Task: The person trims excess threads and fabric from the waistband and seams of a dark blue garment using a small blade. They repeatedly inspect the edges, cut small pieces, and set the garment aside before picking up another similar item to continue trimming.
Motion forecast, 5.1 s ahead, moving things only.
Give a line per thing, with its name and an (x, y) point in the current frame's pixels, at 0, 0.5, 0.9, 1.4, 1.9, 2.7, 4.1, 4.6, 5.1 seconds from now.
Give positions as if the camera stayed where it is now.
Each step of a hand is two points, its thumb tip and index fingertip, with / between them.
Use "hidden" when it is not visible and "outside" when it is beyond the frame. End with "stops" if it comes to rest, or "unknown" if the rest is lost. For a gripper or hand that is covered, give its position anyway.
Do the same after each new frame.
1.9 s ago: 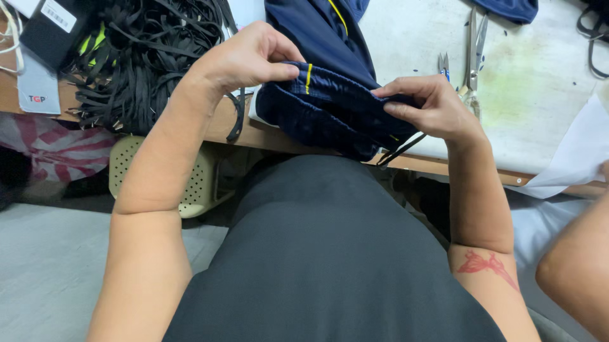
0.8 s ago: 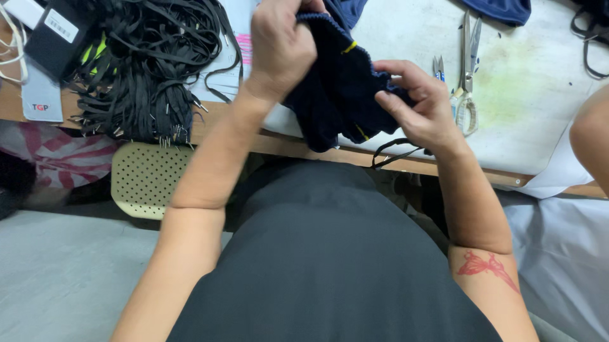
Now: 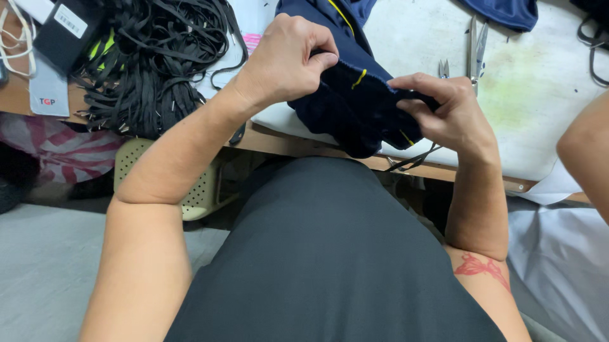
navy garment with yellow piping: (350, 90) (351, 90) (347, 87) (349, 81) (342, 89) (344, 97) (334, 101) (341, 98) (345, 88)
left hand: (332, 56)/(330, 54) (344, 94)/(340, 90) (336, 89)/(326, 87) (307, 50)/(309, 21) (305, 72)/(308, 67) (325, 89)/(326, 78) (314, 120)/(310, 114) (297, 77)/(298, 76) (296, 56)/(303, 63)
right hand: (401, 102)/(390, 86) (376, 114)/(372, 96) (370, 115)/(372, 102) (380, 98)/(368, 69) (390, 114)/(384, 106) (366, 125)/(355, 103) (369, 139)/(360, 127) (387, 148)/(375, 115) (409, 118)/(399, 108)

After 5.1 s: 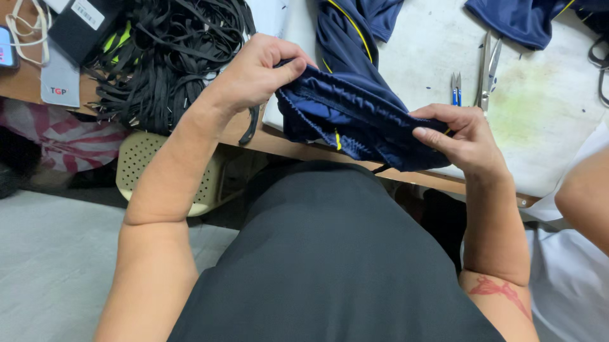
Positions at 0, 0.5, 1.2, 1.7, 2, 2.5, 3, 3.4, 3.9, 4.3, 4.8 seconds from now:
navy garment with yellow piping: (354, 100) (350, 108) (343, 111) (345, 110) (339, 110) (341, 111) (343, 115) (341, 113) (338, 118) (338, 109) (339, 113)
small blue thread snips: (457, 90) (457, 90) (457, 90) (457, 90) (448, 83) (393, 101) (369, 117) (371, 112) (386, 100) (375, 113) (386, 107)
left hand: (308, 67)/(314, 74) (318, 94)/(328, 96) (326, 105)/(342, 90) (328, 110)/(343, 91) (334, 116)/(347, 93) (339, 123)/(343, 102) (339, 128)/(344, 109) (340, 129)/(347, 106) (333, 130)/(346, 103) (338, 117)/(351, 98) (338, 122)/(347, 104)
right hand: (417, 132)/(408, 121) (408, 140)/(405, 131) (380, 139)/(372, 135) (452, 109)/(472, 101) (441, 106)/(443, 106) (369, 132)/(374, 128) (352, 142)/(358, 141) (356, 138)/(360, 140) (356, 117)/(355, 118) (347, 120)/(355, 120) (361, 134)/(369, 134)

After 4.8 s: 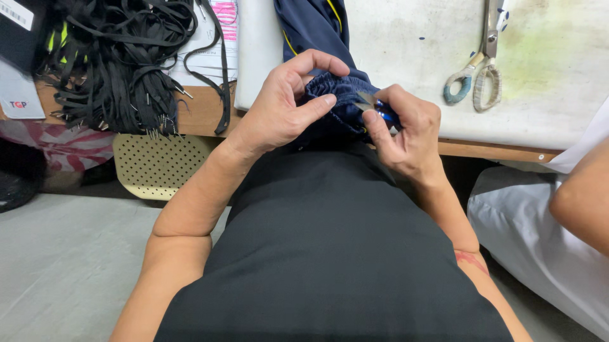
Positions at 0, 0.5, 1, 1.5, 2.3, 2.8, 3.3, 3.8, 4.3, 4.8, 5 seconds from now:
navy garment with yellow piping: (335, 85) (334, 87) (336, 86) (333, 82) (340, 81) (342, 80) (346, 81) stops
small blue thread snips: (376, 107) (379, 114) (405, 97) (374, 73) (360, 79) (367, 82) (376, 81) (365, 98) (377, 110) (361, 96) (362, 99)
left hand: (336, 98)/(345, 73) (338, 101)/(350, 78) (337, 112)/(344, 70) (323, 83)/(324, 62) (329, 86)/(329, 72) (330, 86)/(329, 72) (334, 99)/(335, 75) (321, 89)/(333, 80) (322, 90)/(335, 81) (327, 93)/(326, 91) (328, 96)/(328, 93)
right hand: (366, 108)/(377, 105) (361, 108)/(379, 110) (374, 96)/(382, 76) (361, 74)/(369, 60) (363, 83)/(367, 88) (370, 85)/(375, 94) (377, 85)/(382, 92) (364, 101)/(368, 108) stops

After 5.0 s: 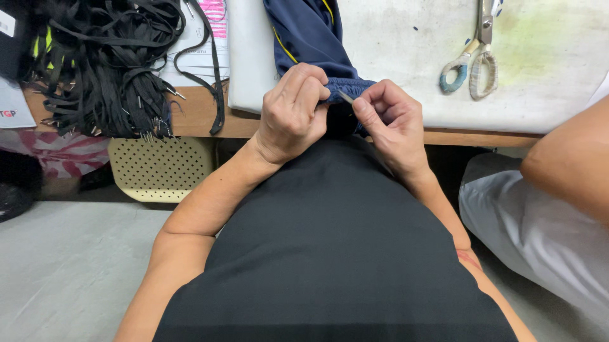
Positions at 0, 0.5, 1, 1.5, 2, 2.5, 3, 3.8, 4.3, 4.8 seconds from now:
navy garment with yellow piping: (335, 76) (337, 79) (327, 82) (324, 80) (333, 78) (330, 76) (327, 75) (332, 85) (321, 58) (297, 45)
small blue thread snips: (349, 100) (365, 107) (362, 86) (362, 69) (379, 61) (340, 80) (337, 79) (386, 28) (415, 11) (415, 11)
left hand: (319, 97)/(318, 93) (321, 94)/(323, 96) (312, 95)/(302, 63) (307, 95)/(315, 35) (320, 76)/(309, 65) (322, 81)/(310, 68) (325, 84)/(313, 71) (328, 98)/(322, 77) (292, 93)/(255, 53) (210, 21)/(248, 34)
right hand: (356, 102)/(360, 107) (360, 104)/(369, 108) (342, 103)/(344, 86) (347, 90)/(355, 77) (384, 53)/(374, 46) (354, 78)/(361, 83) (354, 77)/(357, 82) (381, 21)/(392, 19) (351, 77)/(363, 75) (353, 96)/(337, 73)

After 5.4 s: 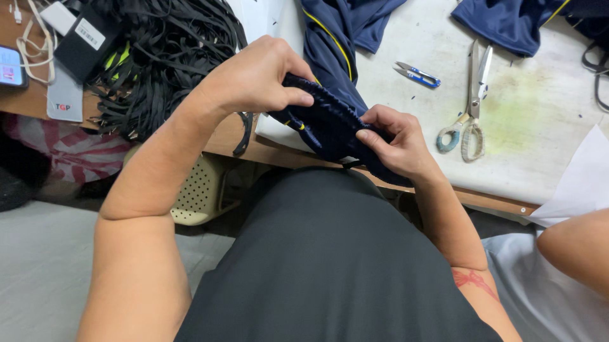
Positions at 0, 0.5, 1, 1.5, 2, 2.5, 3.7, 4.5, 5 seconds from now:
navy garment with yellow piping: (335, 100) (346, 100) (333, 93) (337, 92) (345, 99) (345, 104) (384, 38) (342, 106) (351, 109)
left hand: (304, 101)/(308, 82) (337, 127)/(328, 122) (325, 115)/(318, 116) (305, 66)/(308, 71) (318, 86)/(312, 87) (312, 96)/(309, 94) unknown
right hand: (360, 134)/(362, 129) (363, 141)/(369, 130) (360, 143)/(354, 130) (403, 131)/(394, 117) (403, 119)/(398, 115) (408, 109)/(398, 111) (430, 29)/(427, 36) (389, 139)/(381, 131) (385, 140)/(384, 134)

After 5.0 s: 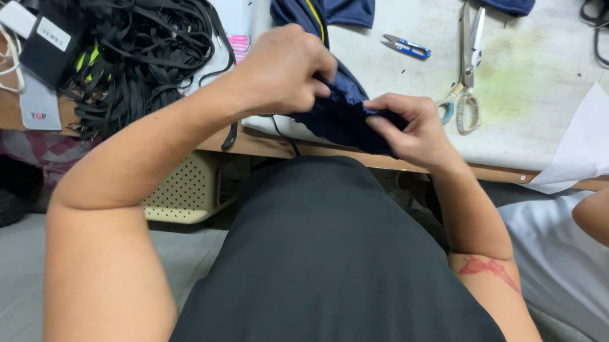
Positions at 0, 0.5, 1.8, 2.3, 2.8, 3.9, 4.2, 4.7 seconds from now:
navy garment with yellow piping: (341, 90) (336, 75) (335, 85) (334, 83) (319, 46) (324, 81) (320, 74) (329, 78)
left hand: (316, 83)/(319, 74) (295, 47)/(302, 40) (295, 99)/(294, 101) (295, 58)/(299, 54) (270, 30)/(262, 21) (303, 104)/(303, 93) (296, 62)/(294, 56) (284, 64)/(286, 60)
right hand: (379, 121)/(378, 115) (386, 103)/(374, 84) (388, 122)/(382, 108) (396, 122)/(388, 106) (364, 72)/(345, 36) (353, 117)/(349, 108) (380, 103)/(379, 103) (372, 104)/(362, 93)

